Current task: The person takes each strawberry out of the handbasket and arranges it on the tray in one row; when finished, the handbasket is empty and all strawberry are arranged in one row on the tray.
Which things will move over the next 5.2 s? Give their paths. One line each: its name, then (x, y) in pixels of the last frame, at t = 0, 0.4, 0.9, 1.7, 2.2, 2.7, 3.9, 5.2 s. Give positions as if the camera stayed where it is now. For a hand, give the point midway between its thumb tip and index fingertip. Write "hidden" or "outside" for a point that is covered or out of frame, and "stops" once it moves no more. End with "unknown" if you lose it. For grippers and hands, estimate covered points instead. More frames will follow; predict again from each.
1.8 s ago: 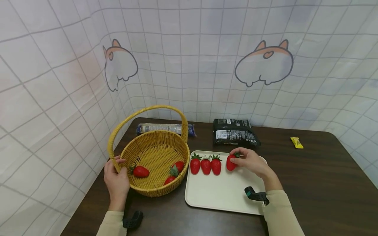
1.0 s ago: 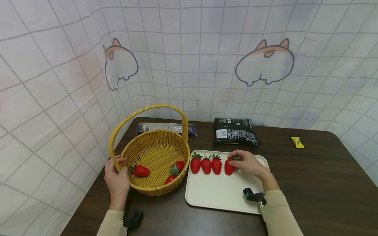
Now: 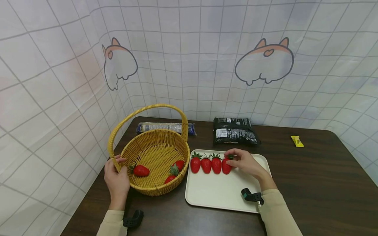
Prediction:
red strawberry: (171, 179) (171, 179) (171, 179) (171, 179) (171, 179) (171, 179) (164, 182) (155, 165)
right hand: (224, 157) (226, 153) (235, 142) (195, 148) (168, 154) (162, 162) (162, 179) (156, 159)

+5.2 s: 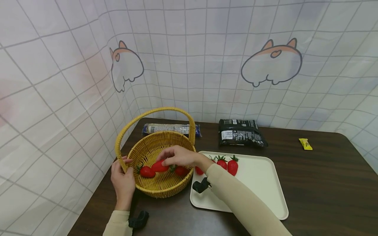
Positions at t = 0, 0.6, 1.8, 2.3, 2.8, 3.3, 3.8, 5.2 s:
red strawberry: (160, 167) (172, 159) (217, 154) (238, 150) (251, 151) (256, 155) (257, 159) (245, 170)
right hand: (161, 161) (172, 154) (217, 150) (236, 146) (248, 145) (253, 149) (254, 152) (240, 161)

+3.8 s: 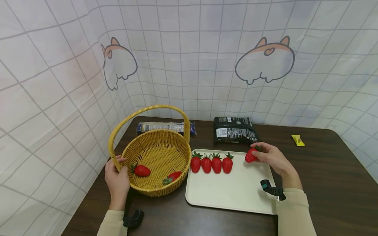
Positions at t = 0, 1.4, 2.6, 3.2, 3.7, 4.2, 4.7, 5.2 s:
red strawberry: (251, 155) (239, 166) stops
red strawberry: (175, 176) (175, 176) (175, 176) (175, 176) (175, 176) (175, 176) (175, 176) (168, 181)
right hand: (248, 149) (235, 158) (241, 148) (217, 144) (181, 150) (164, 159) (163, 168) (166, 176)

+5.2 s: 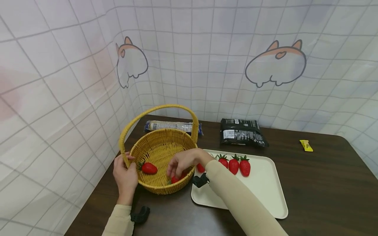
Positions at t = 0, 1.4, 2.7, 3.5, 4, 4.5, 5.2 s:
red strawberry: (177, 178) (172, 170) (217, 156) (246, 151) (263, 152) (268, 159) (266, 169)
right hand: (173, 175) (167, 167) (213, 152) (241, 146) (256, 146) (261, 154) (257, 163)

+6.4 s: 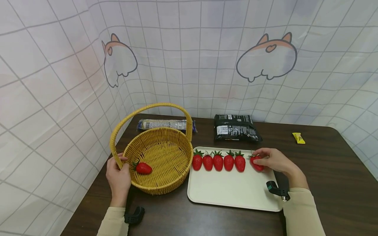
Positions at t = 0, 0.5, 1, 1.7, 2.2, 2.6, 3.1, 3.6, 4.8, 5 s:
right hand: (250, 157) (249, 159) (247, 159) (251, 149) (224, 149) (199, 156) (178, 153) (162, 158) (143, 159) (142, 162)

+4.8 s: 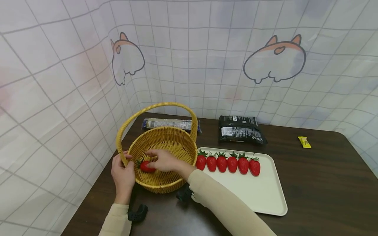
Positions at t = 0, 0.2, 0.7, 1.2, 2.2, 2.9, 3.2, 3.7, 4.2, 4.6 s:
red strawberry: (147, 167) (146, 167) (145, 176) (147, 178) (158, 172) (182, 163) (192, 163) (207, 160) (225, 152) (239, 149)
right hand: (147, 157) (146, 160) (145, 168) (148, 176) (155, 167) (178, 155) (186, 150) (204, 152) (223, 147) (236, 143)

